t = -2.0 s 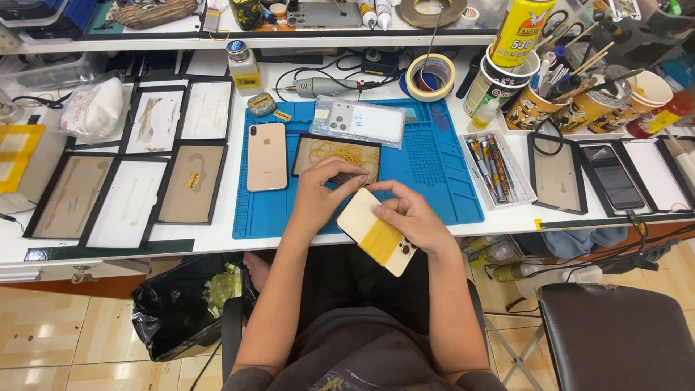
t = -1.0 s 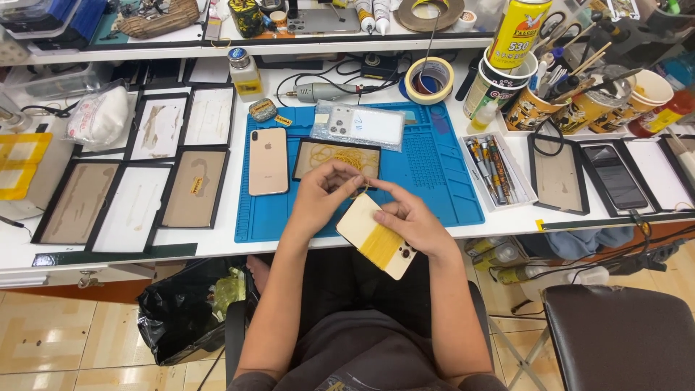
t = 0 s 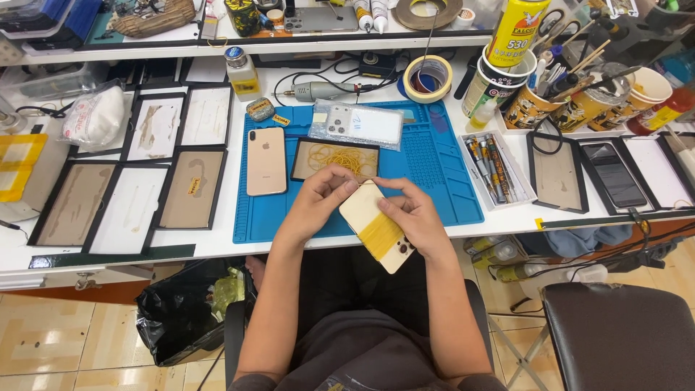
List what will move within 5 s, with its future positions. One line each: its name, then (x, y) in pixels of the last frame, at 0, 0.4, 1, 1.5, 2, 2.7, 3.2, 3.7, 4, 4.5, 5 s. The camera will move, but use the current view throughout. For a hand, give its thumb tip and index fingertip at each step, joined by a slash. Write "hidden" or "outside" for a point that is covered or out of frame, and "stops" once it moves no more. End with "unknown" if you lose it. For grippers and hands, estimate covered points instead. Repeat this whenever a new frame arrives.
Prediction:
gold phone wrapped in rubber bands: (377, 227) (377, 225) (402, 231) (396, 277) (374, 195) (376, 184) stops
yellow rubber band: (363, 185) (362, 190) (367, 226) (380, 242) (372, 191) hidden hidden hidden hidden hidden hidden
left hand: (354, 181)/(358, 180) (346, 195)/(349, 197) (348, 233)/(333, 261) (375, 246)/(380, 251) (356, 186)/(344, 181) (359, 171)/(356, 178) (357, 170)/(351, 176) (359, 182)/(349, 167) (352, 177)/(350, 171) stops
right hand: (381, 202)/(375, 183) (382, 198)/(379, 187) (409, 200)/(401, 202) (387, 252)/(380, 248) (397, 178)/(395, 175) (396, 171)/(394, 169) (394, 172)/(393, 170) (406, 175)/(397, 169) (406, 173)/(396, 176) (399, 171)/(388, 175) (398, 173)/(390, 173)

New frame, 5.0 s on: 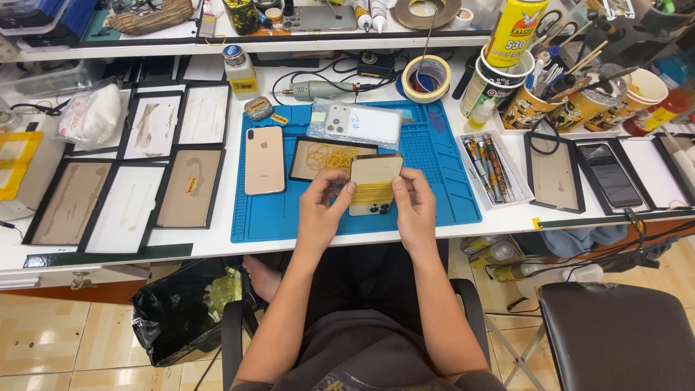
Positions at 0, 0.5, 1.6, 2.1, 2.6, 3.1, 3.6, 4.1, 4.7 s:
gold phone wrapped in rubber bands: (374, 185) (375, 185) (381, 191) (380, 194) (378, 192) (372, 192) (390, 180) (386, 196) (370, 218)
left hand: (353, 181)/(350, 176) (358, 184)/(357, 172) (360, 193)/(364, 181) (360, 196)/(364, 184) (357, 194)/(363, 182) (354, 188)/(356, 179) (340, 168)/(339, 157) (338, 164)/(337, 164) (338, 165)/(342, 157)

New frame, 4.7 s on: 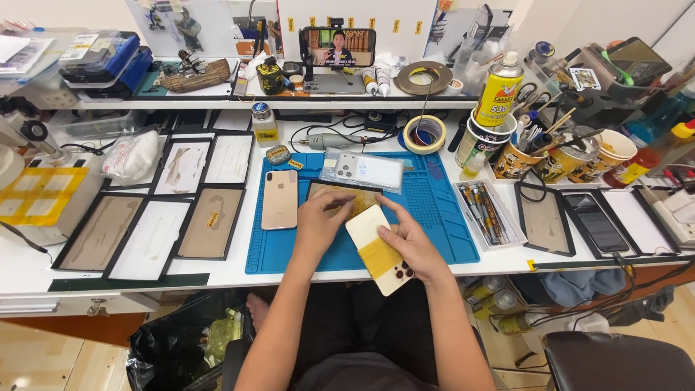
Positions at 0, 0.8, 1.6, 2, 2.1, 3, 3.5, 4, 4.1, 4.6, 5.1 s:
gold phone wrapped in rubber bands: (379, 250) (377, 273) (393, 239) (394, 275) (386, 284) (381, 232) (373, 222) stops
yellow rubber band: (356, 200) (374, 224) (371, 233) (365, 250) (379, 244) hidden hidden hidden hidden hidden hidden
left hand: (351, 202)/(355, 196) (374, 222)/(373, 207) (365, 241)/(366, 233) (366, 222)/(347, 243) (376, 225)/(370, 246) (365, 238)/(366, 230) (365, 217)/(348, 187) (373, 217)/(363, 194) (371, 218)/(362, 194) (363, 218)/(357, 200) (358, 216)/(352, 203)
right hand: (381, 230)/(379, 198) (370, 254)/(368, 241) (401, 215)/(399, 207) (395, 254)/(390, 246) (384, 264)/(382, 255) (386, 218)/(386, 207) (382, 216)/(386, 211) (390, 215)/(390, 207) (389, 216)/(390, 208) (389, 216)/(391, 208) (394, 218)/(405, 205)

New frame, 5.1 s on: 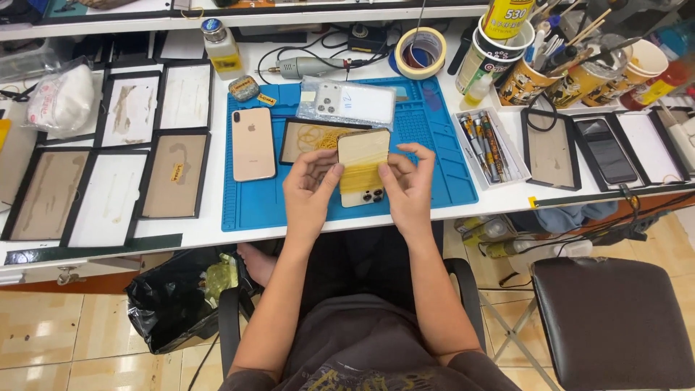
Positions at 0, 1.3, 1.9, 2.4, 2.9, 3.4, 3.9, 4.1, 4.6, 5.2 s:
gold phone wrapped in rubber bands: (363, 168) (358, 167) (357, 168) (356, 170) (355, 171) (355, 171) (364, 176) (385, 174) stops
left hand: (342, 163)/(334, 148) (346, 171)/(326, 159) (340, 165)/(330, 151) (335, 165)/(331, 152) (331, 163)/(330, 155) (334, 162)/(336, 163) (331, 160)/(335, 160) (344, 165)/(337, 157) (347, 166)/(335, 150) (315, 149)/(307, 132)
right hand: (384, 164)/(398, 147) (370, 172)/(388, 152) (369, 172)/(386, 157) (368, 173)/(385, 158) (369, 174)/(384, 159) (365, 176)/(378, 155) (376, 171)/(376, 155) (399, 162)/(395, 149) stops

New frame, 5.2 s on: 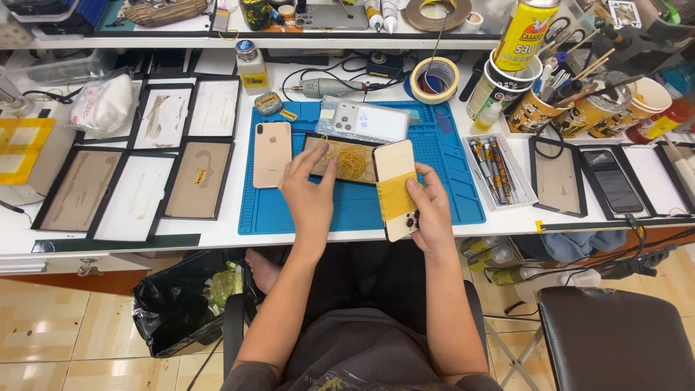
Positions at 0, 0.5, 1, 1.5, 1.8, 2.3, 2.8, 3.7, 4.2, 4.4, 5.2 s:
gold phone wrapped in rubber bands: (397, 191) (372, 220) (373, 231) (377, 205) (378, 207) (390, 245) (378, 253) (375, 213) (364, 201) (370, 195) (383, 183)
yellow rubber band: (330, 152) (345, 169) (361, 187) (370, 196) (372, 194) (354, 219) (363, 236) (364, 187) (358, 179) (366, 176) (384, 164)
left hand: (334, 160)/(327, 144) (360, 184)/(357, 172) (353, 184)/(348, 178) (366, 207)/(356, 202) (360, 202)/(353, 197) (357, 187)/(344, 219) (364, 197)/(360, 220) (357, 189)/(360, 186) (346, 183)/(333, 165) (354, 180)/(338, 157) (373, 175)/(358, 158)
right hand: (411, 180)/(408, 166) (375, 205)/(375, 190) (375, 216)/(366, 196) (386, 185)/(384, 168) (388, 186)/(384, 175) (391, 224)/(389, 217) (373, 240)/(361, 228) (377, 189)/(373, 174) (374, 185)/(373, 164) (386, 181)/(385, 160) (392, 179)/(415, 162)

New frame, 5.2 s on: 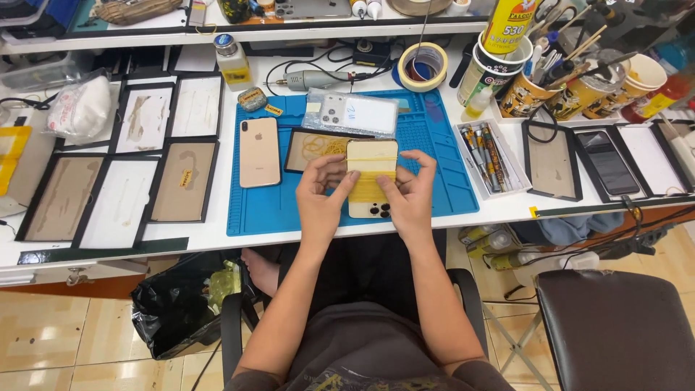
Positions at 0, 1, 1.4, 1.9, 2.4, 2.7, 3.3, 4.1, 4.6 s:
yellow rubber band: (371, 160) (365, 162) (361, 164) (361, 163) (361, 164) (361, 165) (360, 168) hidden hidden
left hand: (360, 171)/(344, 155) (358, 182)/(334, 164) (353, 181)/(330, 165) (353, 179)/(331, 162) (351, 179)/(330, 163) (352, 181)/(328, 168) (351, 180)/(329, 164) (350, 179)/(329, 167) (351, 179)/(329, 171)
right hand: (380, 175)/(403, 156) (377, 178)/(397, 160) (377, 179)/(394, 161) (378, 178)/(393, 161) (377, 178)/(393, 163) (377, 178)/(391, 164) (377, 178)/(391, 165) stops

